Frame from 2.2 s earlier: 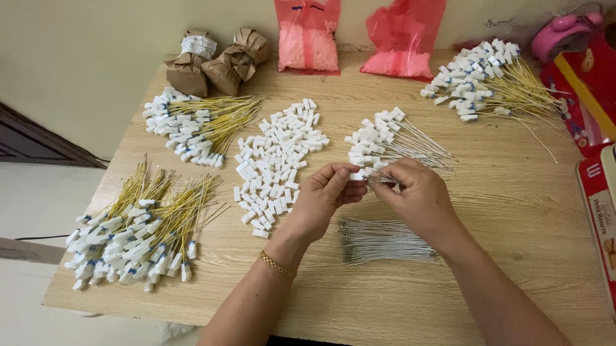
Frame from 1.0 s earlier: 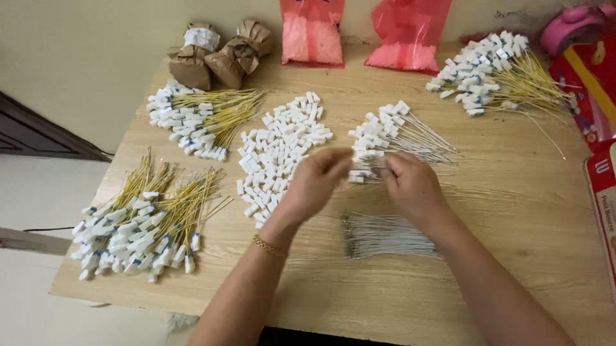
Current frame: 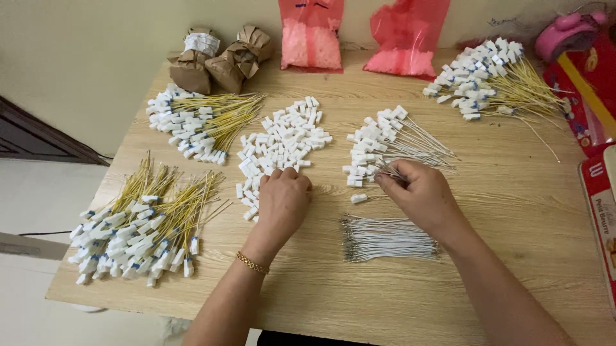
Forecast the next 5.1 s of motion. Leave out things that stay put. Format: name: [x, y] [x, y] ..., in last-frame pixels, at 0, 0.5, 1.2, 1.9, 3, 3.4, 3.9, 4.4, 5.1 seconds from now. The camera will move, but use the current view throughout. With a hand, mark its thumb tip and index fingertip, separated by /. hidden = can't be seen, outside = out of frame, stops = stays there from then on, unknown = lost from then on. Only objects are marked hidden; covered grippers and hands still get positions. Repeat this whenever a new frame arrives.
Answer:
small bunch of grey wires: [395, 175] [391, 176] [388, 175] [383, 181] [376, 181] [387, 171] [380, 182] [385, 179] [396, 171]
white plastic connector: hidden [352, 171] [356, 177] [357, 175] [359, 181] [358, 199] stops
left hand: [309, 196]/[306, 191] [344, 169]/[350, 156] [348, 174]/[352, 159] [352, 171]/[359, 157] [353, 174]/[358, 168] [304, 214]/[303, 200] [330, 199]/[334, 192] [363, 179]/[368, 175] [355, 173]/[357, 163]
right hand: [382, 181]/[384, 183] [372, 187]/[377, 182] [373, 181]/[378, 181] [371, 186]/[373, 184] [371, 188]/[371, 187] [389, 174]/[380, 172] [373, 190]/[373, 184] [380, 186]/[375, 185] [377, 183]/[380, 179]

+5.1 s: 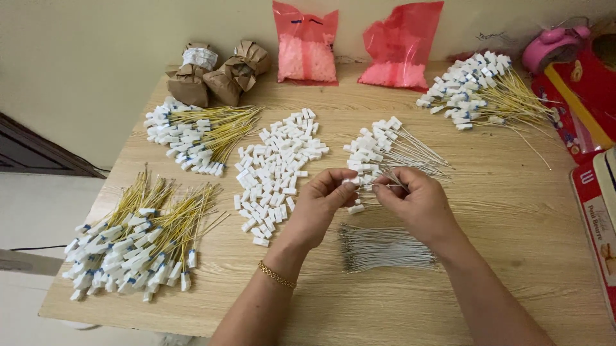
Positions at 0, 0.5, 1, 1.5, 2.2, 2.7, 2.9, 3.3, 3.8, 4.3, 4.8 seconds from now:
small bunch of grey wires: [393, 181] [386, 189] [384, 188] [381, 179] [396, 179] [396, 177] [394, 177] [387, 179] [387, 180] [382, 186] [377, 169]
white plastic connector: [351, 182] [357, 185] [361, 188] [354, 208] [354, 208] [354, 208] [354, 208] hidden hidden hidden hidden
white plastic connector: hidden hidden hidden hidden hidden [360, 175] [357, 176] [361, 179] [364, 178] [366, 181] [355, 208]
left hand: [352, 183]/[354, 173] [354, 187]/[358, 176] [358, 189]/[363, 178] [304, 180]/[303, 176] [358, 179]/[366, 169] [354, 177]/[357, 168] [352, 174]/[357, 169] [351, 178]/[357, 173] [353, 176]/[358, 171] [359, 182]/[362, 174] [301, 185]/[293, 180]
right hand: [374, 192]/[377, 188] [371, 194]/[372, 191] [373, 194]/[374, 194] [383, 185]/[375, 183] [375, 186]/[373, 179] [380, 187]/[380, 179] [380, 187]/[381, 179] [375, 187]/[378, 183] [380, 190]/[378, 184] [377, 187]/[376, 188] [384, 181]/[375, 172]

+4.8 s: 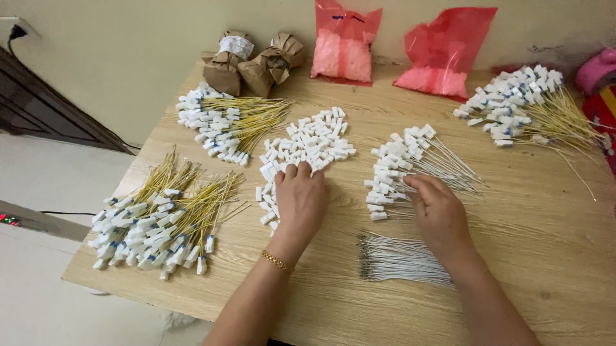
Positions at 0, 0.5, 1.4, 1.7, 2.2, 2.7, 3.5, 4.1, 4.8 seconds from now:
small bunch of grey wires: [408, 179] [423, 195] [428, 192] [428, 193] [427, 195] [423, 196] [419, 184] [417, 195] [425, 204]
white plastic connector: hidden hidden [393, 185] [392, 185] [393, 185] [401, 188] [378, 218] [378, 218] hidden
left hand: [324, 186]/[317, 179] [351, 187]/[353, 177] [386, 182]/[388, 176] [386, 179]/[389, 176] [384, 181]/[387, 177] [393, 186]/[393, 181] [313, 211]/[315, 202] [329, 201]/[330, 197] [389, 197]/[392, 192]
right hand: [414, 193]/[405, 182] [409, 198]/[410, 194] [414, 196]/[414, 192] [414, 197]/[415, 192] [412, 194]/[408, 192] [410, 194]/[408, 198] [412, 193]/[419, 179] [412, 200]/[406, 197] [410, 205]/[409, 199]

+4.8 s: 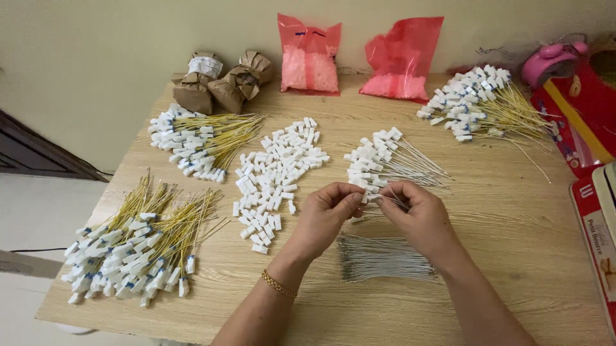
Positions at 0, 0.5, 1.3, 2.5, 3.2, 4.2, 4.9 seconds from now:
small bunch of grey wires: [395, 200] [393, 196] [404, 190] [390, 197] [382, 199] [389, 188] [386, 200]
white plastic connector: [365, 198] [360, 194] [353, 189] [354, 189] [356, 192] [354, 218] hidden
white plastic connector: hidden hidden hidden hidden hidden [327, 197] [359, 195]
left hand: [360, 197]/[363, 192] [350, 191]/[358, 188] [352, 191]/[355, 180] [355, 189]/[351, 184] [363, 194]/[354, 189] [329, 206]/[332, 195] [349, 194]/[353, 187]
right hand: [380, 203]/[380, 197] [379, 202]/[378, 197] [391, 191]/[388, 194] [373, 197]/[376, 199] [373, 200]/[373, 204] [382, 195]/[373, 186] [378, 205]/[374, 200]

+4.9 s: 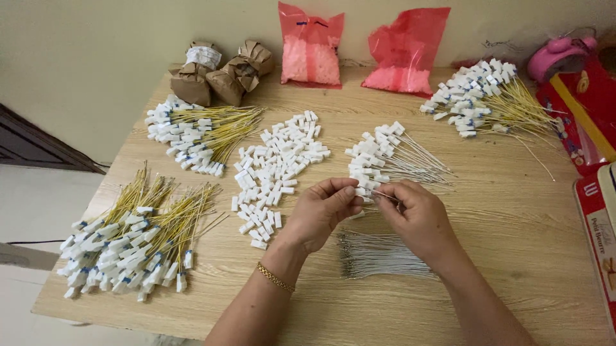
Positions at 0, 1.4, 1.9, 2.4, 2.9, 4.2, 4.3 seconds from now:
small bunch of grey wires: [389, 197] [387, 183] [387, 191] [388, 200] [392, 198] [386, 200] [387, 197]
white plastic connector: [361, 191] [354, 213] [354, 213] hidden hidden hidden hidden
left hand: [351, 190]/[355, 184] [299, 192]/[293, 182] [321, 193]/[325, 185] [345, 187]/[353, 181] [343, 185]/[349, 179] [352, 189]/[358, 185] [352, 189]/[358, 184]
right hand: [380, 202]/[376, 197] [392, 189]/[380, 183] [382, 196]/[378, 194] [378, 204]/[377, 195] [383, 199]/[374, 195] [379, 198]/[378, 201] [379, 197]/[377, 201]

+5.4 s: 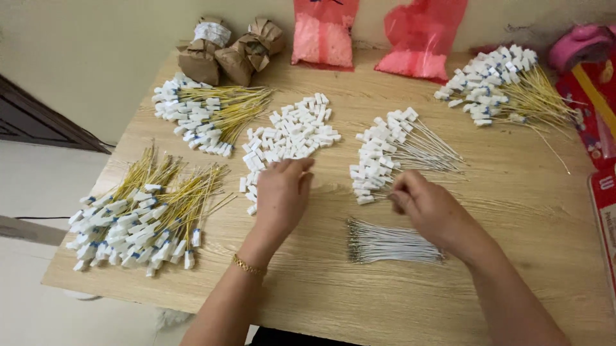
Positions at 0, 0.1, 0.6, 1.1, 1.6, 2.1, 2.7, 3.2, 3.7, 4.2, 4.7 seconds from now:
small bunch of grey wires: [395, 193] [397, 186] [404, 185] [405, 188] [406, 185] [406, 184] [403, 188] [394, 192] [398, 171] [401, 187] [402, 189]
white plastic connector: hidden hidden hidden hidden hidden [369, 186] [371, 184] [374, 187] [366, 198] [366, 198] hidden
left hand: [309, 174]/[313, 162] [295, 170]/[298, 157] [311, 166]/[310, 166] [364, 187]/[366, 182] [372, 179]/[375, 183] [363, 169]/[370, 181] [366, 169]/[367, 180] [371, 172]/[370, 182] [312, 160]/[307, 152] [350, 182]/[351, 167] [362, 171]/[353, 168]
right hand: [392, 197]/[390, 195] [397, 191]/[393, 187] [393, 195]/[389, 185] [390, 197]/[389, 189] [394, 192]/[392, 185] [391, 193]/[390, 187] [393, 192]/[389, 193] [385, 196]/[384, 198] [406, 178]/[391, 167] [386, 192]/[387, 188] [388, 195]/[382, 187]

